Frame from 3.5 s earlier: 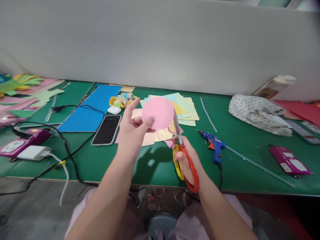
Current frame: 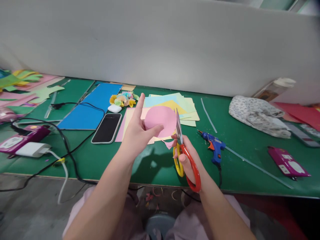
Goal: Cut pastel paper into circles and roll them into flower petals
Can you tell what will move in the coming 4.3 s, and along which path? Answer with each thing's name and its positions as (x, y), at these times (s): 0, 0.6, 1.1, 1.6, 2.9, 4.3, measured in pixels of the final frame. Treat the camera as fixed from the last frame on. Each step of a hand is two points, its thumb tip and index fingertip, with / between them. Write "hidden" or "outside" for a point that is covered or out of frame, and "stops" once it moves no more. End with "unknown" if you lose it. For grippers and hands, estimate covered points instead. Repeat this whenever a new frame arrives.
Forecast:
red and yellow scissors: (182, 148) (182, 149) (182, 149) (181, 149) (216, 144) (189, 147)
pink paper circle: (161, 121) (158, 119) (158, 122) (157, 122) (204, 152) (178, 140)
left hand: (163, 127)/(141, 95) (160, 125)/(137, 94) (159, 128)/(143, 95) (157, 127)/(142, 94) (143, 131)/(141, 125) (124, 131)/(121, 120)
right hand: (182, 156)/(171, 138) (180, 156)/(170, 141) (181, 158)/(170, 138) (181, 158)/(170, 140) (195, 148)/(198, 130) (182, 147)/(183, 135)

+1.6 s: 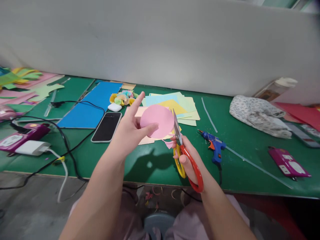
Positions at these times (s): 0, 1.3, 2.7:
red and yellow scissors: (182, 149) (217, 144) (189, 146)
pink paper circle: (157, 121) (205, 152) (179, 139)
left hand: (158, 126)/(142, 93) (143, 130)/(141, 124) (124, 129)/(121, 119)
right hand: (182, 158)/(170, 139) (196, 147)/(199, 129) (182, 147)/(183, 134)

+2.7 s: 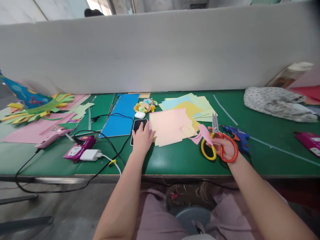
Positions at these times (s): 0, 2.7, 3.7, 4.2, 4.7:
red and yellow scissors: (217, 139) hidden hidden (222, 147) (210, 153)
pink paper circle: (206, 134) hidden hidden (203, 138) (189, 145)
small peach paper circle: hidden (197, 171) (184, 157) (183, 154) (183, 149)
left hand: (154, 132)/(149, 123) (197, 176)/(198, 171) (185, 156)/(182, 150) (180, 154)/(179, 153) (182, 154)/(182, 154)

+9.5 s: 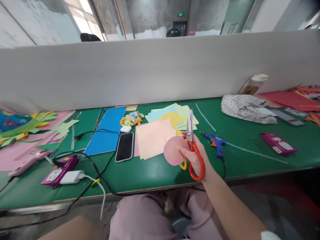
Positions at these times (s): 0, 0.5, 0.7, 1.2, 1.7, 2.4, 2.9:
red and yellow scissors: (191, 147) (182, 142) (180, 135) (172, 130) (173, 132) stops
pink paper circle: (175, 151) (168, 147) (166, 141) (161, 134) (160, 137) stops
small peach paper circle: (177, 151) (170, 147) (167, 141) (161, 135) (161, 138) stops
right hand: (179, 148)/(181, 134) (171, 144)/(173, 131) (169, 138)/(170, 126) (164, 134)/(165, 123) (164, 135)/(166, 126) (166, 137)/(166, 126) (167, 137)/(166, 126)

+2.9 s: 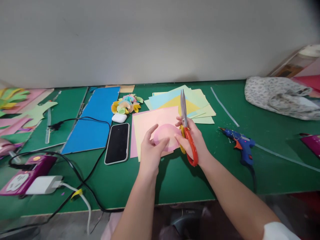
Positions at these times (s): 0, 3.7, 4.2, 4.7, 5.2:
red and yellow scissors: (186, 130) (176, 149) (176, 150) (177, 151) (176, 153)
pink paper circle: (167, 137) (151, 119) (147, 118) (142, 117) (133, 119)
small peach paper circle: (168, 139) (152, 119) (149, 118) (144, 118) (134, 120)
left hand: (171, 136)/(157, 124) (154, 119)/(134, 111) (151, 118)/(129, 107) (146, 118)/(118, 103) (138, 119)/(103, 98)
right hand: (176, 136)/(176, 119) (167, 158)/(164, 132) (169, 161)/(164, 135) (170, 165)/(163, 138) (169, 175)/(162, 140)

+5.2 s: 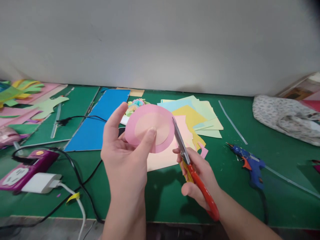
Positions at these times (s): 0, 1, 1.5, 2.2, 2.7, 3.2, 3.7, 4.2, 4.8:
red and yellow scissors: (190, 168) (199, 170) (200, 169) (205, 171) (212, 173) (217, 173) (223, 175) stops
pink paper circle: (150, 128) (158, 137) (159, 136) (160, 139) (163, 142) (164, 143) (167, 145) (175, 147) (175, 147)
small peach paper circle: (151, 129) (160, 137) (160, 137) (162, 139) (165, 142) (166, 143) (169, 145) (177, 147) (177, 147)
left hand: (154, 128)/(126, 104) (163, 135)/(140, 106) (163, 134)/(140, 106) (166, 137)/(143, 106) (173, 138)/(149, 107) (173, 140)/(151, 108) (173, 141)/(156, 110) (181, 145)/(163, 112) (182, 145)/(165, 112)
right hand: (183, 195)/(173, 152) (203, 222)/(178, 149) (208, 211)/(180, 150) (211, 212)/(184, 154) (223, 219)/(191, 159) (227, 219)/(195, 159) (237, 239)/(200, 161) (247, 237)/(200, 161) (244, 223)/(198, 159)

